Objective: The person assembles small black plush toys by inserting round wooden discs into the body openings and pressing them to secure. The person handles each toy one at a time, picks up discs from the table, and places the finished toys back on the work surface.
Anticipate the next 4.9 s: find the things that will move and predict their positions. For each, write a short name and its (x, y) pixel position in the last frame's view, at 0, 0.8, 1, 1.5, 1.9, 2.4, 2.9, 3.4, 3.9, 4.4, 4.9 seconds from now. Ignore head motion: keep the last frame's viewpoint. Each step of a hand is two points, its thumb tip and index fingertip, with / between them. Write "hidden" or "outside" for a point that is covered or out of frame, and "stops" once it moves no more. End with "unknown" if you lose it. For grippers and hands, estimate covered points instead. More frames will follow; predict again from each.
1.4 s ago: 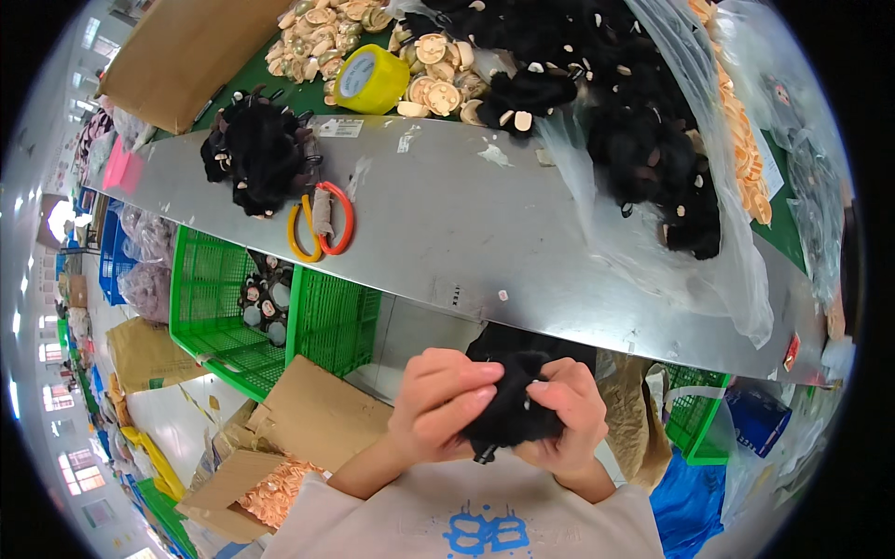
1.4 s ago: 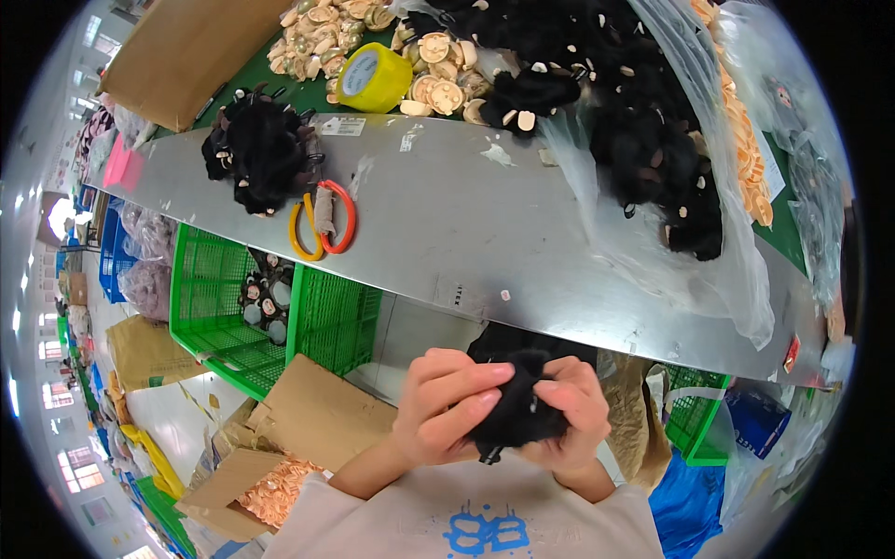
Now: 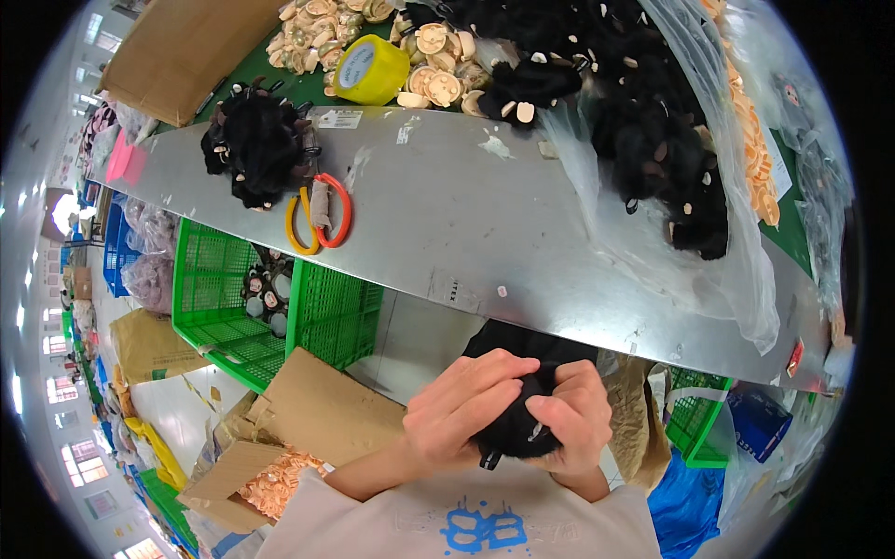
black plush toy: (517, 416) (507, 402) (503, 389) (534, 373) (515, 383) (519, 393) (518, 393) (513, 391) (506, 404) (511, 407) (507, 396)
left hand: (519, 405)/(514, 379) (502, 392)/(504, 363) (495, 379)/(494, 345) (509, 389)/(497, 365) (498, 376)/(488, 372) (505, 388)/(494, 381) (504, 384)/(488, 382) (496, 393)/(483, 385) (496, 394)/(476, 390) (500, 395)/(476, 390) (472, 412)/(508, 363)
right hand: (507, 414)/(528, 396) (510, 412)/(519, 387) (520, 404)/(517, 371) (535, 392)/(566, 316) (523, 365)/(528, 322) (524, 390)/(528, 350) (518, 389)/(519, 337) (501, 402)/(510, 329) (482, 417)/(494, 352) (487, 416)/(499, 361) (530, 396)/(503, 364)

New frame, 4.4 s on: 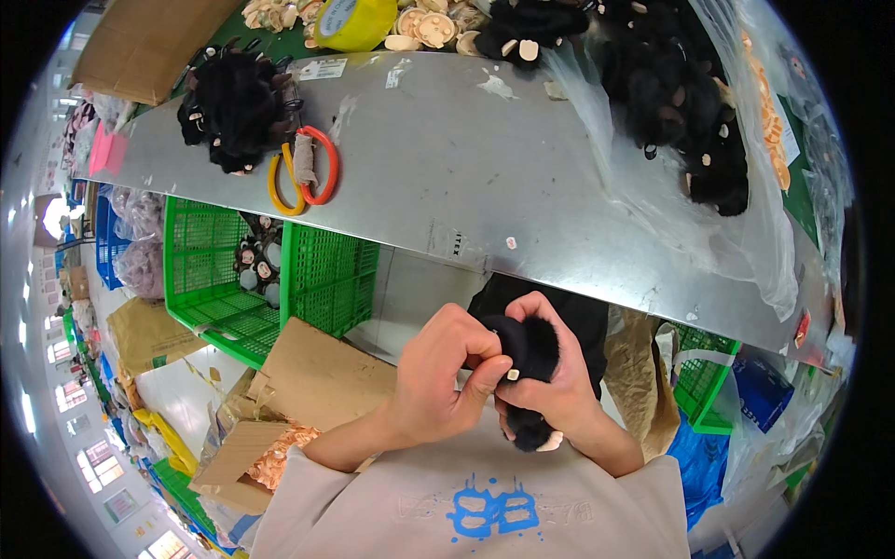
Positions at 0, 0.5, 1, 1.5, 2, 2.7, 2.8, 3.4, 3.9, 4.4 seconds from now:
black plush toy: (526, 375) (521, 362) (540, 389) (547, 304) (525, 308) (528, 377) (526, 370) (494, 325) (491, 301) (511, 292)
beige slotted disc: hidden hidden hidden hidden (806, 226) (547, 364) (540, 359) (527, 334) (508, 309) (531, 294)
left hand: (515, 361)/(487, 356) (483, 382)/(523, 325) (527, 381)/(552, 345) (532, 314)/(527, 281) (515, 309)/(522, 270) (530, 354)/(538, 331) (532, 352)/(533, 327) (479, 298)/(452, 276) (458, 296)/(455, 305) (515, 288)/(496, 291)
right hand: (499, 384)/(510, 323) (546, 361)/(514, 325) (569, 347)/(534, 330) (776, 190)/(799, 180) (783, 243)/(831, 202) (562, 379)/(543, 341) (557, 383)/(539, 338) (533, 249)/(528, 297) (474, 313)/(533, 315) (558, 266)/(556, 278)

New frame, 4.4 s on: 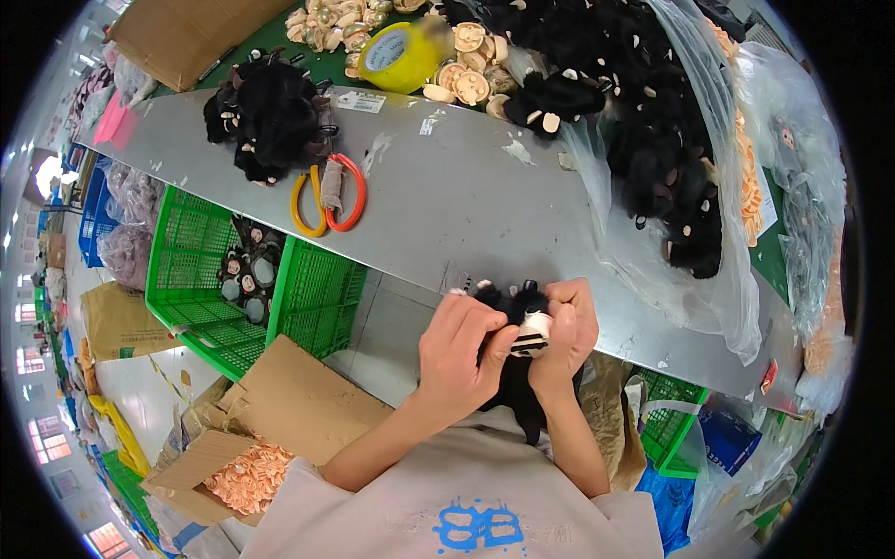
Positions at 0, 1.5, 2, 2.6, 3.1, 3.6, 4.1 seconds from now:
black plush toy: (512, 333) (522, 319) (526, 291) (284, 114) (298, 108) (312, 109) (312, 109)
gold domed disc with beige back: (439, 94) (439, 94) (439, 94) (439, 94) (439, 94) (437, 99) (525, 158)
left hand: (518, 329)/(501, 330) (526, 318)/(521, 316) (513, 302)/(502, 303) (300, 127)/(278, 90) (326, 114)/(322, 84) (431, 108)/(434, 96) (516, 183)/(507, 176)
right hand: (557, 312)/(550, 323) (548, 269)/(538, 283) (534, 296)/(556, 254) (599, 293)/(603, 275) (601, 307)/(604, 294) (592, 307)/(597, 296) (596, 301)/(594, 278)

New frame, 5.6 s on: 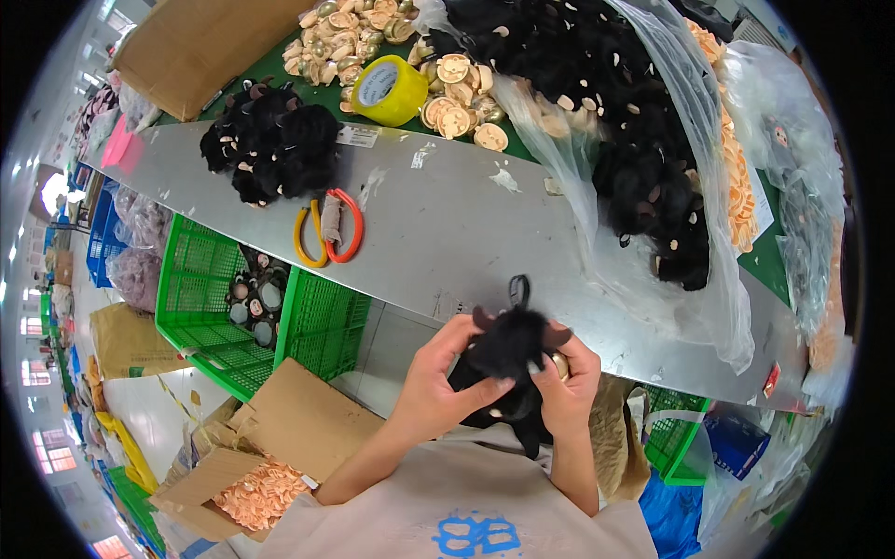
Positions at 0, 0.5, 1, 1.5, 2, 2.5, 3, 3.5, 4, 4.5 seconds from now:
black plush toy: (509, 356) (496, 381) (482, 395) (459, 373) (468, 396) (477, 365) (477, 385) (474, 385) (473, 399) (466, 379)
gold domed disc with beige back: (558, 366) (550, 363) (538, 373) (591, 379) (534, 406) (552, 404) (539, 360) (539, 361) (539, 365) (548, 379)
left hand: (507, 377)/(496, 329) (498, 404)/(504, 357) (466, 403)/(495, 360) (472, 370)/(477, 354) (449, 413)/(472, 361) (489, 380)/(473, 333) (482, 381)/(491, 371) (493, 385)/(493, 359) (476, 406)/(483, 369) (469, 368)/(479, 353)
right hand: (531, 361)/(531, 336) (522, 352)/(523, 355) (505, 360)/(511, 366) (604, 371)/(588, 333) (503, 400)/(508, 373) (547, 404)/(525, 376) (520, 352)/(520, 323) (510, 348)/(519, 330) (509, 350)/(522, 336) (560, 380)/(527, 351)

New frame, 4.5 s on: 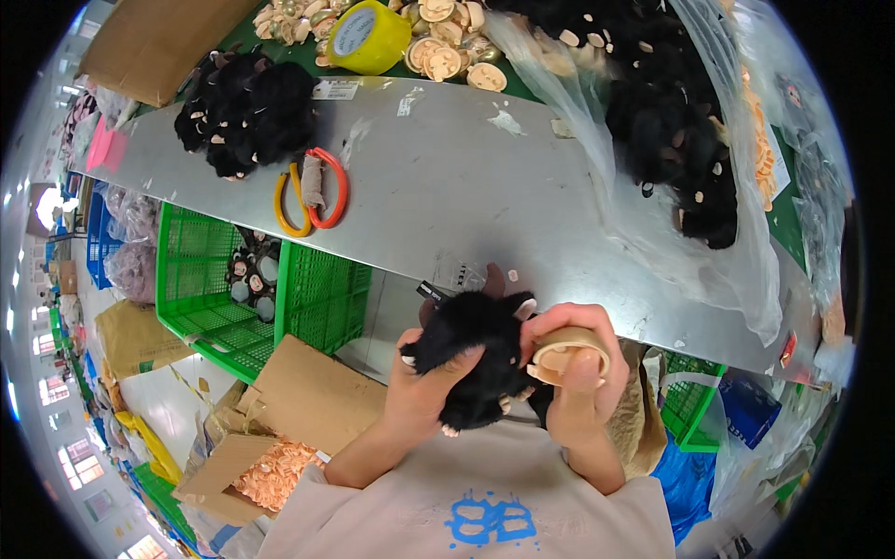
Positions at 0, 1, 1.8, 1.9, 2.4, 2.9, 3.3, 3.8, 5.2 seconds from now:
black plush toy: (473, 355) (488, 340) (510, 366) (507, 365) (515, 367) (505, 347) (507, 344) (505, 332) (491, 360)
gold domed disc with beige back: (569, 358) (528, 344) (559, 337) (556, 335) (558, 327) (553, 343) (551, 349) (604, 305) (582, 379)
left hand: (476, 341)/(487, 323) (493, 341)/(499, 344) (503, 368)/(520, 344) (498, 364)/(518, 341) (493, 368)/(519, 335) (513, 350)/(517, 332) (517, 344)/(516, 334) (504, 337)/(503, 324) (496, 345)/(509, 329)
right hand: (585, 360)/(543, 322) (491, 370)/(524, 297) (544, 359)/(539, 303) (543, 356)/(537, 299) (544, 351)/(537, 293) (561, 353)/(538, 307) (529, 360)/(552, 310) (604, 301)/(600, 265) (553, 369)/(558, 319)

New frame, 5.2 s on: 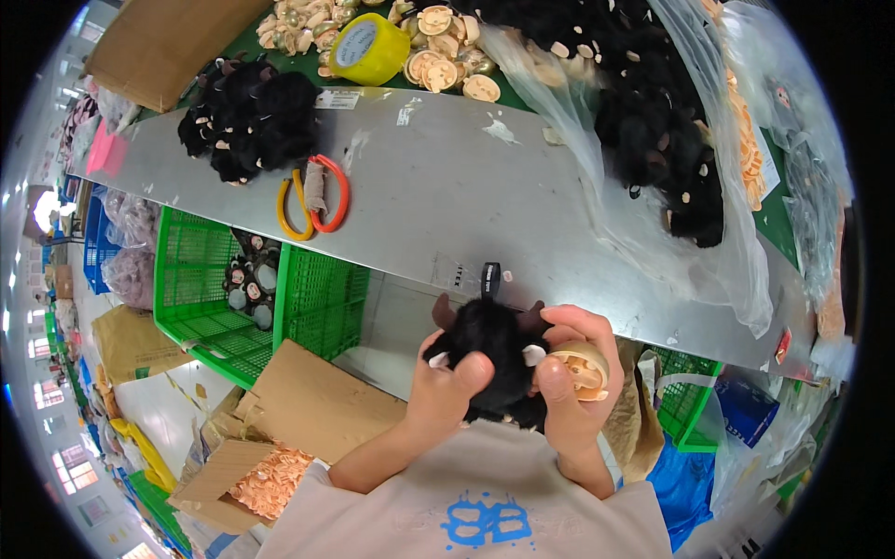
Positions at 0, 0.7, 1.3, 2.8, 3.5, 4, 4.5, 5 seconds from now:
black plush toy: (488, 355) (487, 369) (482, 368) (486, 364) (495, 364) (494, 346) (497, 345) (510, 365)
gold domed disc with beige back: (576, 370) (572, 366) (578, 384) (531, 356) (536, 333) (535, 344) (538, 336) (546, 376)
left hand: (492, 340)/(505, 326) (513, 386)/(518, 335) (505, 390)/(505, 326) (485, 351)/(500, 349) (499, 391)/(499, 388) (503, 354)/(505, 324) (507, 350)/(490, 337) (512, 384)/(514, 349)
right hand: (548, 360)/(551, 315) (600, 358)/(543, 341) (584, 381)/(551, 353) (495, 370)/(521, 323) (536, 357)/(523, 306) (521, 363)/(540, 306) (510, 336)/(540, 299) (551, 397)/(539, 313)

